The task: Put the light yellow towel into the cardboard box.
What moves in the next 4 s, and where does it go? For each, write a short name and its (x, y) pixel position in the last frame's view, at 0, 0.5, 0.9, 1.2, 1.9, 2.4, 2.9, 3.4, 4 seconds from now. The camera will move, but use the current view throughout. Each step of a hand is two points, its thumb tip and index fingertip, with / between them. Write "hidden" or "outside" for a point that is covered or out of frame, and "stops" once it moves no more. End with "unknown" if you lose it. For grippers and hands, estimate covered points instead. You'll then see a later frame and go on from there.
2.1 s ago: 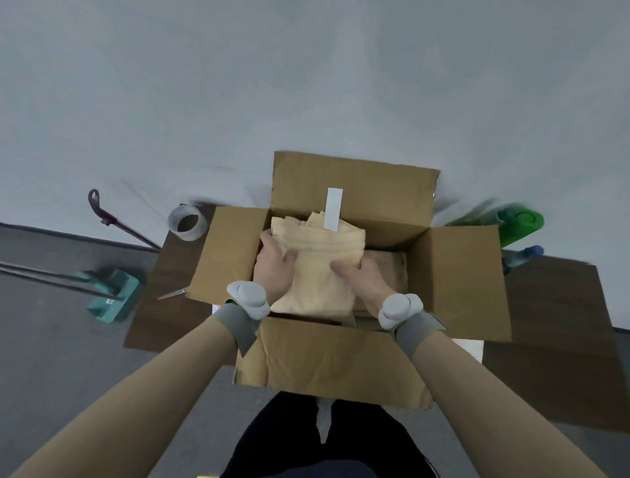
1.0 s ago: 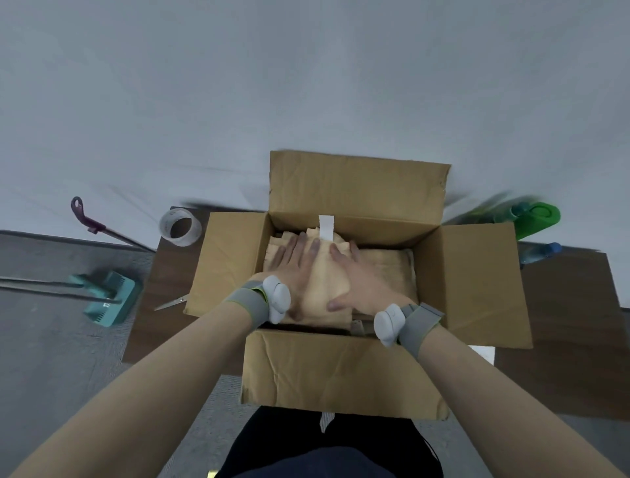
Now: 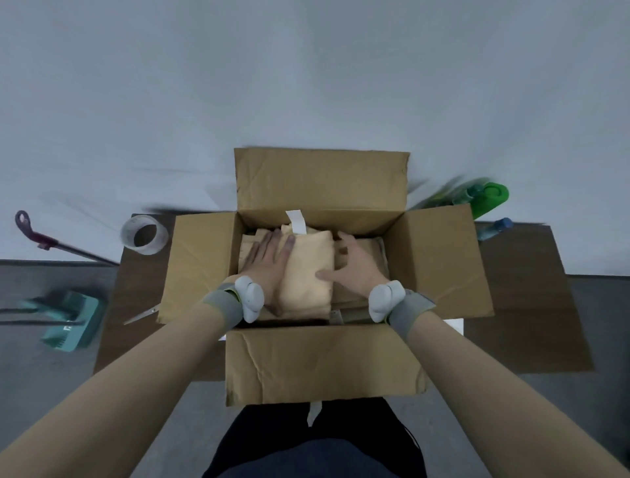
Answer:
light yellow towel: (297, 274) (296, 276) (297, 270) (335, 265) (348, 275) (361, 275) (359, 278) (360, 277) (352, 276)
left hand: (285, 311)/(287, 231) (285, 314)/(286, 234) (304, 296)/(296, 218) (314, 275)/(297, 223) (283, 289)/(296, 253) (352, 279)/(333, 255) (327, 270)/(329, 249) (328, 247)/(335, 240) (307, 302)/(315, 235)
right hand: (316, 275)/(336, 238) (306, 276)/(328, 274) (313, 268)/(310, 256) (359, 256)/(364, 241) (388, 274)/(395, 240) (390, 266)/(388, 237) (386, 252)/(383, 236) (387, 257)/(377, 245) (350, 297)/(329, 254)

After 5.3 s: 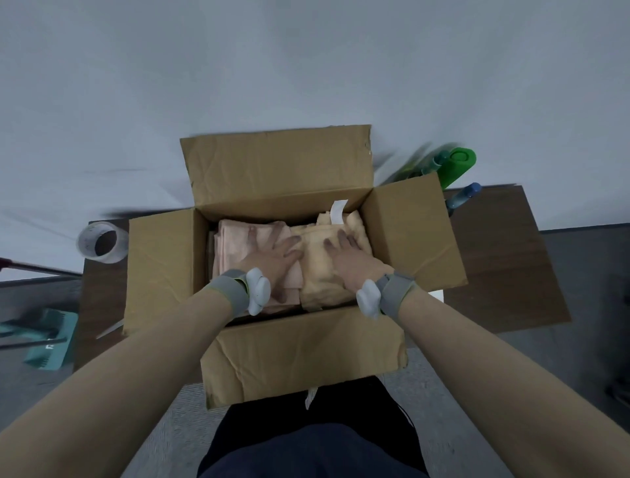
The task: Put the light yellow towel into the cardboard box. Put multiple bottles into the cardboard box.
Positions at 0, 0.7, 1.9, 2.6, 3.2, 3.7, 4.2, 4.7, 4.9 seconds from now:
blue bottle: (461, 198) (461, 198) (449, 214) (497, 183) (423, 169) (299, 198) (316, 226) stops
left hand: (280, 298)/(299, 251) (325, 245)/(322, 238) (423, 248)/(417, 228) (430, 268)/(411, 249) (382, 246)/(364, 228) (283, 251)/(259, 220) (267, 255)/(258, 231) (268, 265)/(247, 228) (269, 262)/(239, 220)
right hand: (348, 269)/(329, 239) (391, 209)/(387, 216) (459, 207)/(459, 196) (507, 155)/(515, 159) (430, 128)/(437, 131) (282, 205)/(288, 194) (269, 223)/(262, 216) (267, 219)/(259, 217) (268, 228)/(262, 222)

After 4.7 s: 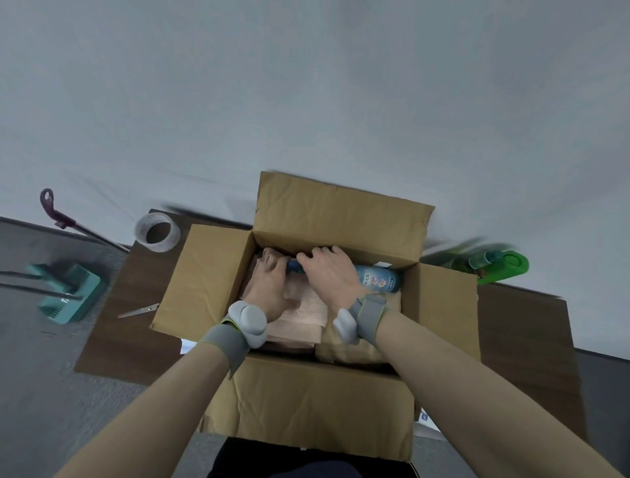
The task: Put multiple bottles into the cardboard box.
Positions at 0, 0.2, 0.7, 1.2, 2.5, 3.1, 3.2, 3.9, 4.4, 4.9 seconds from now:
blue bottle: (356, 276) (352, 279) (357, 275) (400, 317) stops
green aerosol can: (500, 268) (500, 268) (500, 268) (500, 268) (502, 277) (574, 251) (567, 246) (381, 285) (336, 286) (338, 290)
left hand: (299, 305)/(290, 263) (300, 302)/(285, 253) (303, 296)/(283, 247) (304, 296)/(287, 249) (324, 335)/(320, 298) (324, 336)/(322, 305) (325, 335)/(322, 304) (333, 332)/(317, 302) (331, 335)/(314, 317) (332, 332)/(320, 308)
right hand: (312, 261)/(304, 256) (310, 269)/(305, 261) (340, 272)/(326, 261) (379, 264)/(381, 267) (498, 275)/(519, 270) (592, 233)/(622, 230) (584, 229)/(609, 223) (364, 308)/(380, 271) (329, 307)/(330, 280) (374, 282)/(367, 272)

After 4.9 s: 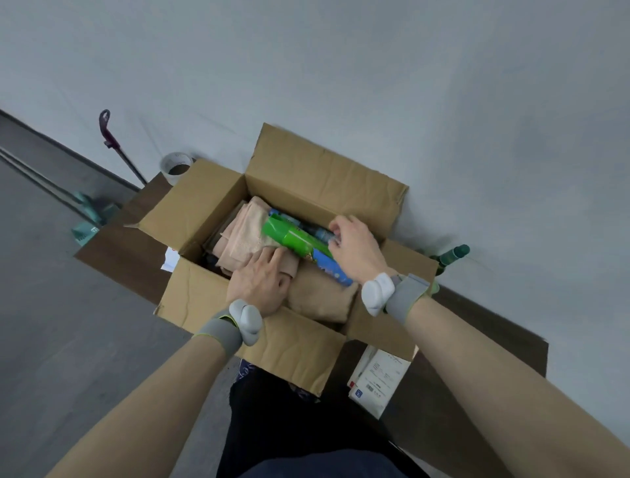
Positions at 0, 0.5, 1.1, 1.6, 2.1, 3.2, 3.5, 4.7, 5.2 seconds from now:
green glass bottle: (445, 259) (445, 259) (443, 262) (479, 250) (408, 203) (303, 257) (299, 254) (302, 276) (302, 276)
left hand: (286, 272)/(283, 250) (286, 271)/(283, 251) (288, 274)/(283, 255) (288, 272)/(283, 255) (288, 271)/(283, 252) (286, 271)/(277, 257) (281, 266)/(254, 233) (285, 274)/(275, 260) (283, 274)/(276, 260)
right hand: (335, 237)/(333, 228) (468, 232)/(468, 236) (442, 255)/(450, 258) (499, 224)/(497, 235) (420, 167)/(419, 181) (278, 254)/(289, 239) (283, 255)/(282, 236) (438, 313)/(440, 281) (414, 318)/(426, 289)

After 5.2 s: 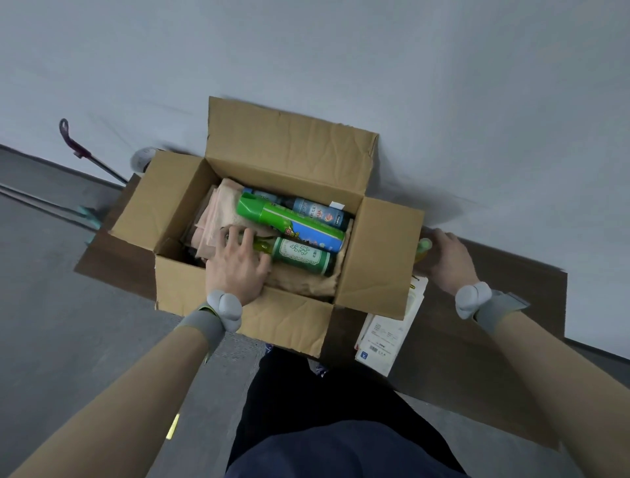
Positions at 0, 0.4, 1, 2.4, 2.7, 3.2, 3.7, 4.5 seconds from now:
yellow bottle: (421, 250) (425, 248) (445, 170) (282, 280) stops
left hand: (261, 253)/(252, 241) (260, 256)/(252, 242) (261, 257)/(251, 246) (258, 254)/(249, 250) (263, 264)/(254, 252) stops
right hand: (410, 273)/(419, 242) (417, 252)/(425, 243) (429, 161)/(458, 159) (296, 279)/(287, 271) (303, 271)/(293, 271) (428, 248)/(436, 244) (383, 309)/(399, 319) (375, 312)/(383, 318)

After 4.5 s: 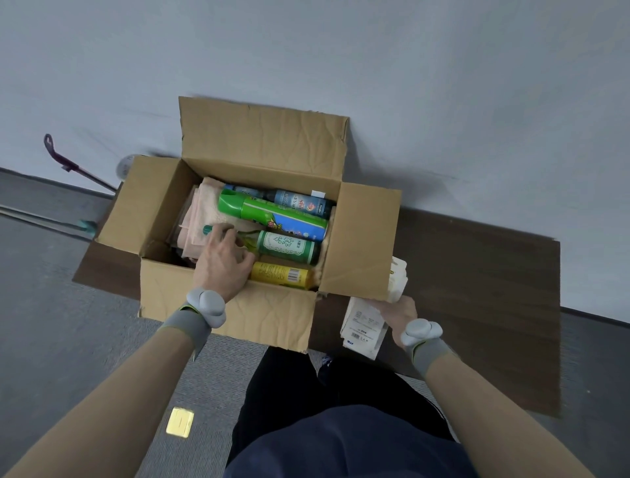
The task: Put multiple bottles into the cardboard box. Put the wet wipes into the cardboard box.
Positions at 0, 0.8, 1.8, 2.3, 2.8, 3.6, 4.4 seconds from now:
white wet wipes pack: hidden hidden (155, 253) (166, 254) (153, 257) (5, 144) (176, 209)
left hand: (245, 251)/(238, 248) (225, 238)/(226, 241) (136, 250)/(129, 250) (146, 249)/(146, 252) (145, 242)/(143, 241) (16, 147)/(16, 164) (166, 216)/(159, 223)
right hand: (365, 297)/(375, 301) (419, 240)/(429, 238) (202, 213)/(203, 212) (210, 241)/(207, 238) (215, 245)/(210, 242) (198, 224)/(196, 225) (183, 211)/(211, 207)

